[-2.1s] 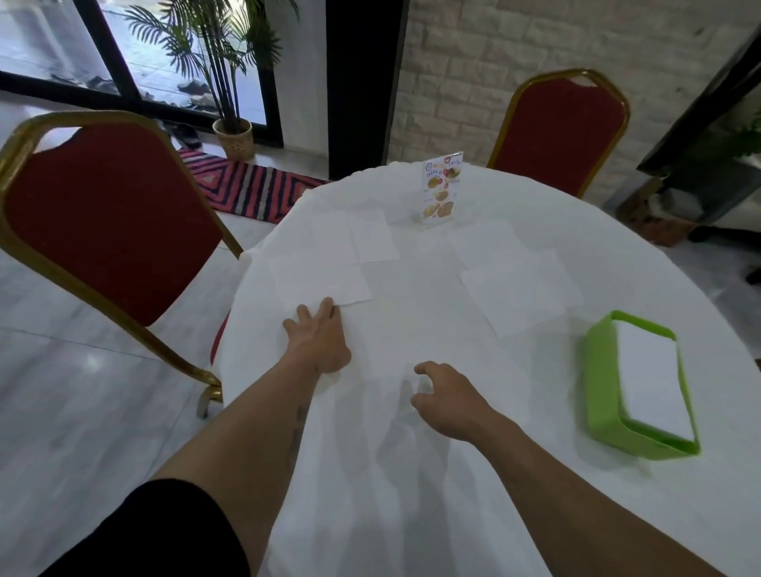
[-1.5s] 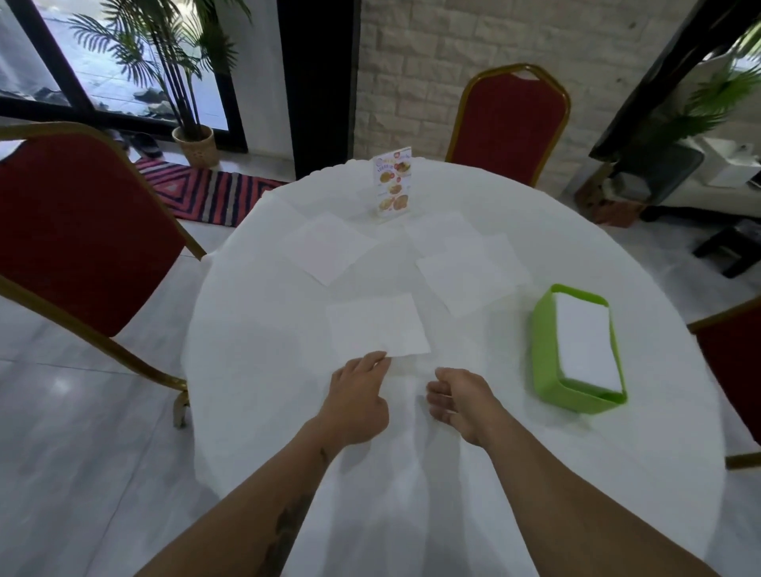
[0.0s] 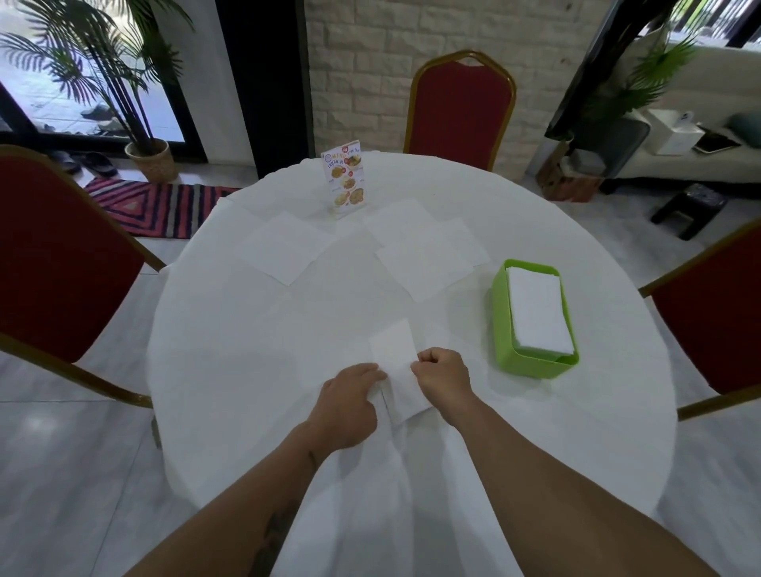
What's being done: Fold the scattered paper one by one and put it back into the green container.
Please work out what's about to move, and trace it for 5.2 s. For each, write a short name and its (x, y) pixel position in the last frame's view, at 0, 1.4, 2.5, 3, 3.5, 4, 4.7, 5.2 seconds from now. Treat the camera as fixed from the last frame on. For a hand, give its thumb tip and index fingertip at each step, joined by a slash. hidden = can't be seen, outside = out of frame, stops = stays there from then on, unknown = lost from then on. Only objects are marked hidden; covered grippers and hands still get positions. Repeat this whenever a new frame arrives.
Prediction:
white paper napkin: (401, 369) (551, 305) (542, 312) stops
white paper napkin: (424, 264) (424, 264) (424, 264) (423, 267) (431, 329) (418, 366) stops
left hand: (362, 403)/(384, 369) (537, 346)/(526, 306) (423, 303)/(419, 279) (409, 290)/(413, 290) (408, 361)/(415, 361) (376, 380)/(389, 364) (386, 401)/(397, 362) (394, 392)/(403, 353)
right hand: (418, 370)/(415, 371) (580, 312)/(575, 294) (443, 321)/(443, 310) (447, 330)/(446, 314) (453, 331)/(450, 335) (441, 403)/(435, 371) (433, 385)/(440, 364) (440, 370)/(446, 366)

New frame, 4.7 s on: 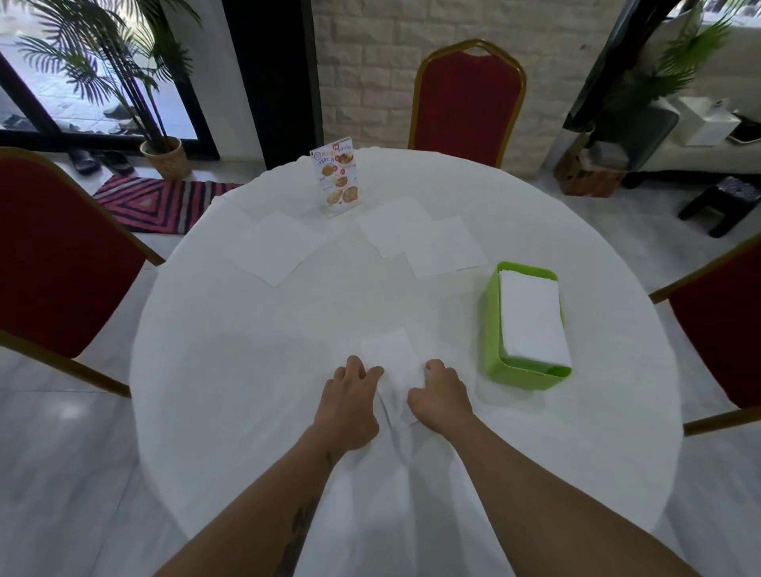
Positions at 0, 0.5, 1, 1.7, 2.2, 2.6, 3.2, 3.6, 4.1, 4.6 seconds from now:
white paper napkin: (396, 374) (395, 371) (518, 286) (530, 311) (521, 312) (519, 328) stops
white paper napkin: (442, 247) (442, 247) (442, 247) (442, 247) (442, 247) (442, 247) (439, 247) (422, 248) (418, 250) (424, 256)
left hand: (363, 409)/(378, 367) (372, 400)/(385, 359) (471, 322)/(485, 276) (496, 361)/(513, 319) (469, 326)/(483, 293) (420, 275)/(425, 249) (407, 292)/(415, 256) (395, 284)/(400, 249) (397, 287)/(406, 255) (396, 291)/(403, 257)
right hand: (414, 393)/(425, 370) (421, 378)/(426, 375) (555, 308)/(558, 313) (546, 338)/(551, 310) (521, 309)/(518, 284) (483, 247)/(482, 228) (457, 247)/(477, 244) (444, 245)/(441, 227) (432, 253)/(439, 254) (443, 255)/(451, 248)

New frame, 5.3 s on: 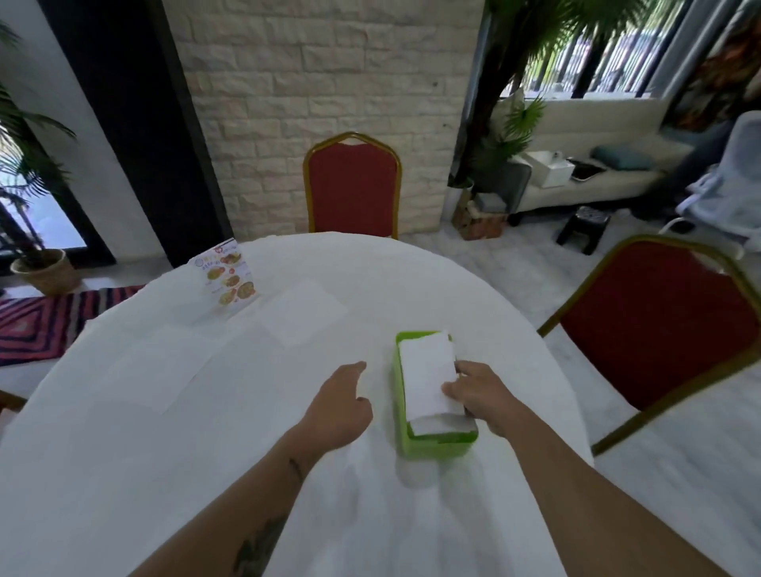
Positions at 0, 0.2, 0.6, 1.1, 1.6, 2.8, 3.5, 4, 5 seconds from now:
white paper napkin: (428, 375) (431, 382) (429, 382) (426, 380) (445, 381) stops
white paper napkin: (300, 310) (300, 310) (300, 310) (300, 310) (300, 310) (295, 361) (294, 414) (292, 414) (272, 423)
left hand: (361, 398)/(361, 359) (381, 420)/(385, 377) (399, 425)/(412, 381) (387, 409)/(402, 374) (297, 366)/(294, 339) (301, 414)/(292, 382) (248, 473)/(243, 433) (263, 487)/(273, 439) (259, 508)/(267, 458)
right hand: (447, 386)/(440, 376) (456, 397)/(450, 387) (455, 386)/(467, 362) (431, 386)/(427, 365) (343, 340)/(343, 321) (320, 357)/(326, 354) (297, 425)/(293, 418) (299, 427)/(298, 427) (291, 433)/(290, 432)

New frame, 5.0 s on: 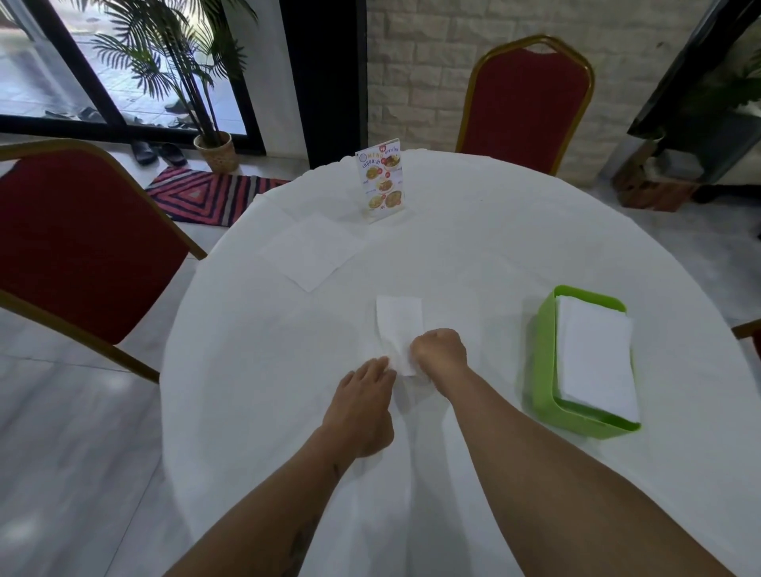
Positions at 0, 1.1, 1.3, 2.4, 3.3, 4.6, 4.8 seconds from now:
white paper napkin: (400, 333) (397, 322) (392, 323) (389, 322) (488, 305) (595, 346) (595, 345)
left hand: (381, 403)/(394, 363) (373, 378)/(388, 331) (376, 378)/(391, 331) (368, 330)/(360, 309) (462, 343)/(471, 316) (574, 390)/(569, 348) (577, 380)/(574, 344)
right hand: (421, 349)/(420, 347) (414, 324)/(408, 323) (410, 330)/(417, 315) (401, 344)/(395, 322) (504, 326)/(499, 312) (603, 388)/(591, 350) (608, 381)/(592, 347)

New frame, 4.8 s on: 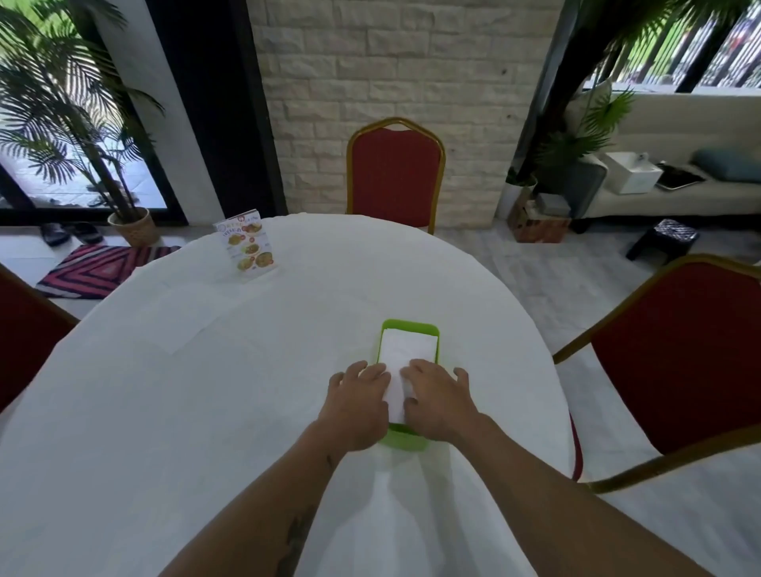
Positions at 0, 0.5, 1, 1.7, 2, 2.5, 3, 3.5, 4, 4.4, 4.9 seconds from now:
white paper napkin: (174, 316) (174, 316) (174, 316) (178, 317) (203, 340) (232, 385) (232, 414) (221, 432) (312, 368) (399, 374) (402, 368)
left hand: (383, 400)/(387, 368) (210, 362)/(224, 346) (182, 347)/(179, 327) (170, 339)/(174, 343) (193, 368)/(193, 369) (198, 411)/(207, 407) (201, 448)/(226, 412) (187, 446)/(216, 417) (263, 383)/(279, 355) (371, 410)/(373, 377) (382, 401)/(381, 361)
right hand: (409, 396)/(405, 369) (255, 349)/(261, 331) (207, 363)/(219, 343) (219, 373)/(231, 358) (229, 376)/(226, 386) (255, 383)/(247, 387) (240, 429)/(264, 402) (242, 425)/(232, 425) (337, 354)/(332, 353) (425, 387)/(424, 374) (405, 397)/(407, 368)

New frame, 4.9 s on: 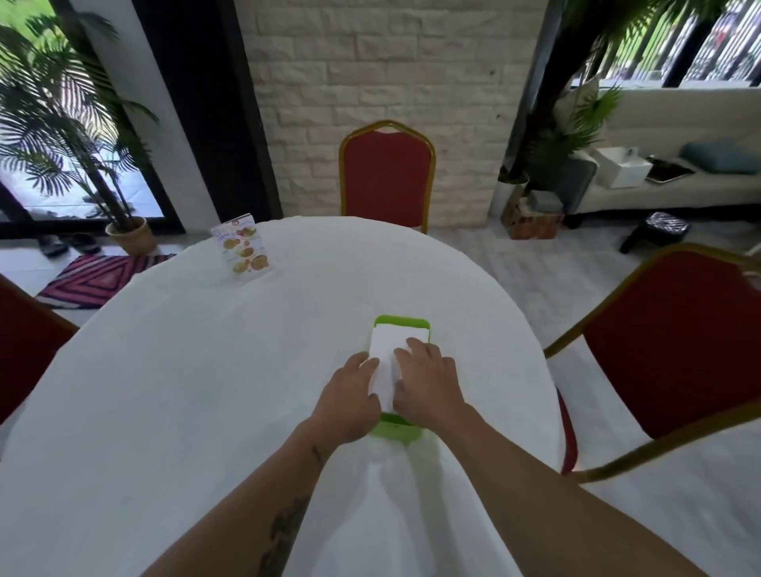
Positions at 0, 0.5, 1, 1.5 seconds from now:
white paper napkin: (394, 360) (399, 360) (398, 368) (462, 364)
green plastic container: (398, 379) (398, 379) (398, 378) (462, 373)
left hand: (374, 392)/(373, 355) (379, 396)/(384, 360) (375, 370)/(359, 340) (440, 376)/(448, 346)
right hand: (397, 388)/(399, 360) (402, 391)/(401, 370) (425, 372)/(443, 356) (481, 378)/(481, 351)

